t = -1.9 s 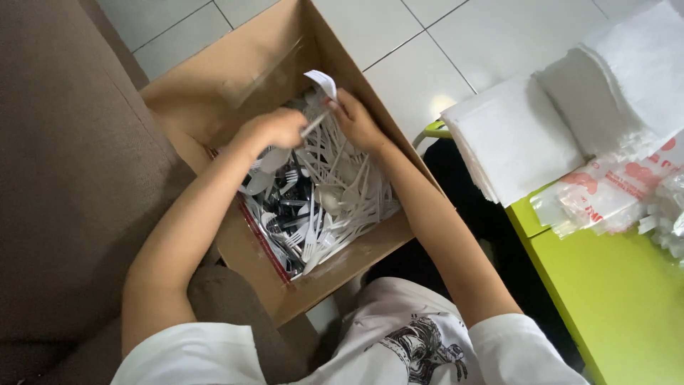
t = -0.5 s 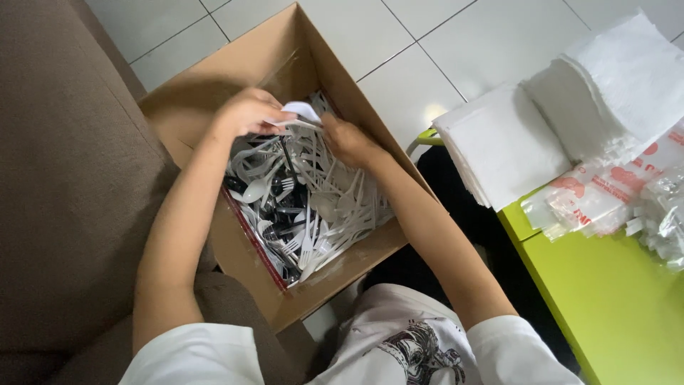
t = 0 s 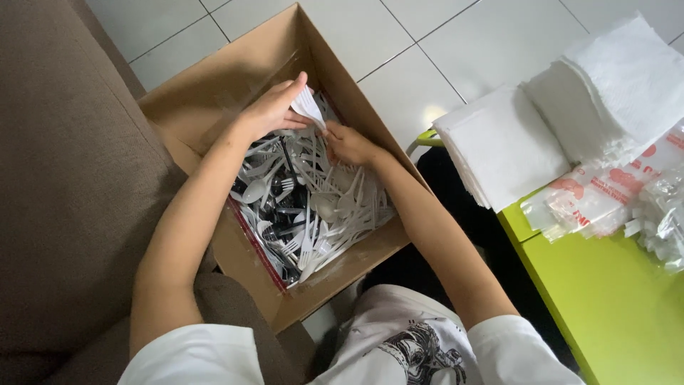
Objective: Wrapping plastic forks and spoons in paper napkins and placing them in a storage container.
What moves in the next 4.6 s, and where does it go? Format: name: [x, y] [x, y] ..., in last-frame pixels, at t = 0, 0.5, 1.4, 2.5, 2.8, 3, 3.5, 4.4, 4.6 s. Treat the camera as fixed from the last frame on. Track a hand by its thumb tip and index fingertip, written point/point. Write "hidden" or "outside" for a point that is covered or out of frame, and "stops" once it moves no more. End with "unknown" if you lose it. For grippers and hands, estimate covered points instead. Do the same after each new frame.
white plastic fork: [310, 109] [312, 101] [317, 97] [560, 199] [560, 206] [574, 206] outside outside [658, 376]
white plastic spoon: [307, 110] [310, 103] [315, 96] [555, 200] [555, 207] [569, 206] outside outside [654, 374]
white paper napkin: [502, 147] [502, 147] [502, 147] [502, 147] [492, 163] [494, 171] outside [661, 361] [661, 361]
left hand: [307, 73]/[306, 87] [317, 96]/[311, 93] [305, 55]/[326, 76] [509, 193]/[508, 149] [503, 174]/[508, 145] [506, 169]/[508, 145] [639, 279]/[682, 256] [584, 372]/[613, 323] [582, 366]/[604, 322]
right hand: [323, 128]/[320, 139] [322, 129]/[322, 131] [330, 120]/[322, 135] [563, 233]/[553, 230] [566, 236]/[547, 237] [572, 236]/[552, 242] outside outside outside

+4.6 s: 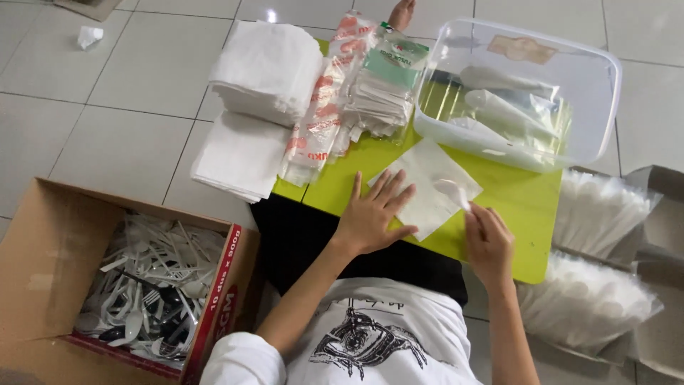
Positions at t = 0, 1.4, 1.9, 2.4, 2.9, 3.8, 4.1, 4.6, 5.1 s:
white plastic fork: [454, 195] [444, 222] [427, 213] [426, 214] [426, 213] [424, 212] [419, 211] [413, 210] [410, 210]
white plastic spoon: [452, 196] [444, 223] [427, 214] [426, 215] [426, 215] [423, 213] [419, 212] [413, 211] [410, 211]
left hand: [416, 232]/[413, 188] [437, 223]/[441, 222] [412, 206]/[409, 206] [404, 214]/[416, 214] [398, 212]/[414, 212] [399, 213]/[409, 210] [399, 215]/[409, 211] [394, 215]/[409, 206] [391, 218]/[408, 208]
right hand: [468, 212]/[465, 208] [454, 230]/[445, 218] [451, 223]/[453, 220] [455, 222]/[452, 218] [459, 222]/[455, 212] [460, 221]/[458, 205] [454, 221]/[452, 208] [425, 235]/[442, 211] [407, 228]/[442, 207]

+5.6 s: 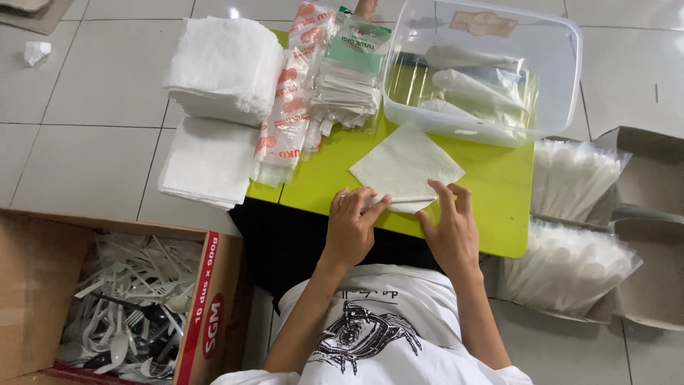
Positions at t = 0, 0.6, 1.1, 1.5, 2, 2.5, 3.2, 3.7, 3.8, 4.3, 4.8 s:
white plastic fork: [395, 200] hidden hidden hidden [373, 207] [373, 200] [373, 197] [376, 193] stops
white plastic spoon: [395, 201] hidden hidden hidden [371, 210] hidden hidden hidden hidden hidden hidden
left hand: [370, 210]/[391, 198] [371, 208]/[393, 193] [374, 211]/[391, 194] [374, 210]/[392, 193] [355, 217]/[361, 201] [359, 199]/[355, 195] [367, 209]/[353, 192] [354, 199]/[353, 187] [354, 196]/[351, 185] [359, 195]/[356, 181] [359, 194]/[352, 176]
right hand: [420, 216]/[431, 182] [413, 196]/[406, 168] [408, 198]/[406, 187] [411, 206]/[406, 192] [412, 214]/[408, 202] [417, 207]/[402, 198] [423, 205]/[412, 199] [421, 204]/[415, 196] [420, 203]/[415, 194] [424, 205]/[415, 190] [425, 200]/[422, 197]

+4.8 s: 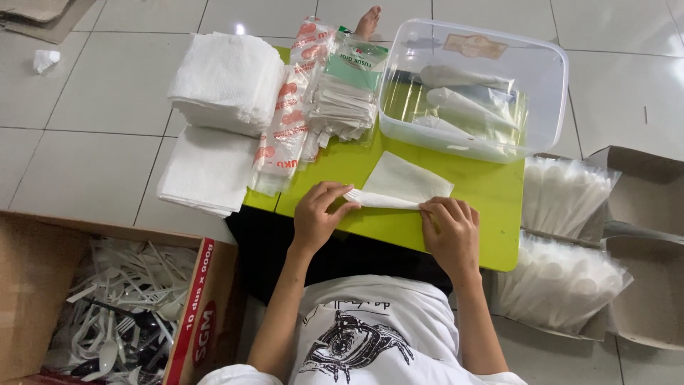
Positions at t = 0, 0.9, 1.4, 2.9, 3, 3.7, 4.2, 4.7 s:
white plastic fork: [376, 200] hidden hidden hidden hidden hidden hidden [382, 214]
white paper napkin: [401, 187] [396, 188] [396, 188] [388, 198] [387, 199] [388, 196] [382, 206] [389, 215]
left hand: [358, 205]/[351, 188] [343, 192]/[345, 183] [352, 200]/[354, 186] [350, 190]/[343, 187] [349, 190]/[345, 185] [357, 210]/[350, 188] [349, 203]/[342, 191] [347, 210]/[346, 198]
right hand: [422, 212]/[419, 208] [427, 208]/[423, 203] [427, 209]/[424, 200] [427, 209]/[424, 197] [426, 208]/[422, 198] [422, 207]/[425, 202] [422, 211]/[425, 209] [431, 222]/[433, 215]

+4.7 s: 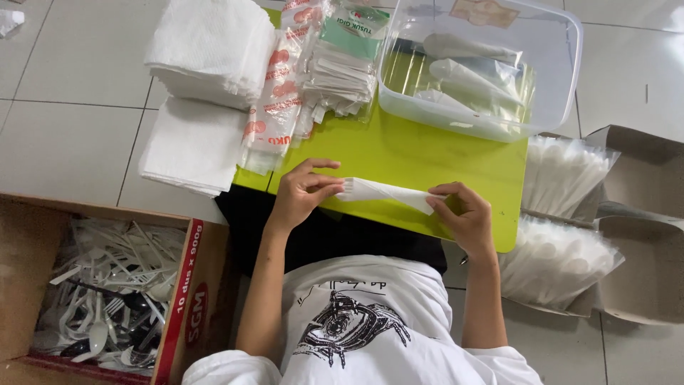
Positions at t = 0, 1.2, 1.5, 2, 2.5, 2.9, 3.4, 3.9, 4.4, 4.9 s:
white plastic fork: [379, 192] hidden hidden hidden hidden hidden [375, 191] [364, 188] [401, 162] [442, 132]
white paper napkin: [387, 194] [393, 195] [392, 190] [390, 184] [394, 185] [394, 190] [381, 192] [370, 187] [385, 156] [439, 140]
left hand: [343, 189]/[342, 176] [349, 200]/[342, 193] [349, 208]/[348, 186] [349, 193]/[349, 175] [350, 192]/[350, 185] [347, 187]/[348, 187] [340, 177]/[339, 191] [332, 176]/[334, 190] [299, 192]/[309, 184] [282, 165]/[274, 145]
right hand: [430, 201]/[432, 194] [439, 197]/[444, 188] [439, 195]/[442, 187] [434, 194]/[441, 186] [436, 191]/[443, 185] [431, 202]/[438, 195] [419, 207]/[428, 203] [417, 195]/[416, 188] [401, 184]/[406, 184] [421, 179]/[422, 182]

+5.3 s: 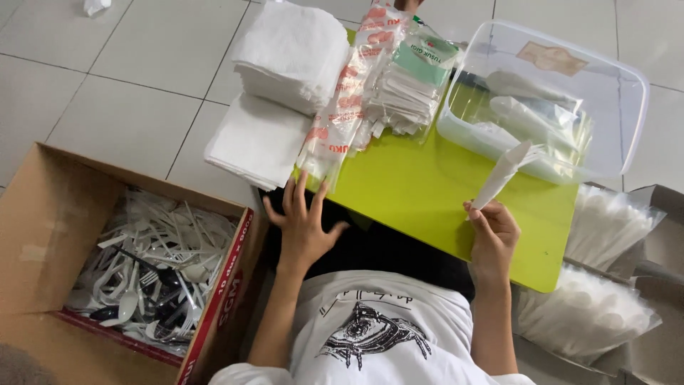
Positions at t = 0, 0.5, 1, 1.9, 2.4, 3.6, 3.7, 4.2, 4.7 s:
white plastic fork: [504, 173] [517, 176] [550, 183] [503, 181] [512, 187] [504, 201] [504, 194] [497, 196] [503, 207]
white paper napkin: [500, 176] [513, 179] [543, 185] [498, 185] [504, 190] [500, 202] [501, 196] [496, 197] [499, 208]
clear plastic sleeve: [318, 171] [426, 279] [437, 248] [441, 249] [437, 241] [432, 248] [432, 247] [435, 236] [434, 236]
left hand: [345, 218]/[324, 183] [415, 293]/[422, 288] [449, 215]/[444, 205] [451, 229]/[449, 219] [450, 224]/[447, 209] [443, 235]/[444, 232] [444, 232]/[443, 228] [447, 226]/[445, 218] [448, 228]/[444, 219]
right hand: [471, 209]/[473, 208] [483, 213]/[486, 207] [488, 209]/[493, 207] [455, 213]/[462, 210] [453, 218]/[461, 210] [446, 237]/[451, 227] [450, 232]/[454, 220] [452, 220]/[458, 217] [552, 215]/[553, 195]

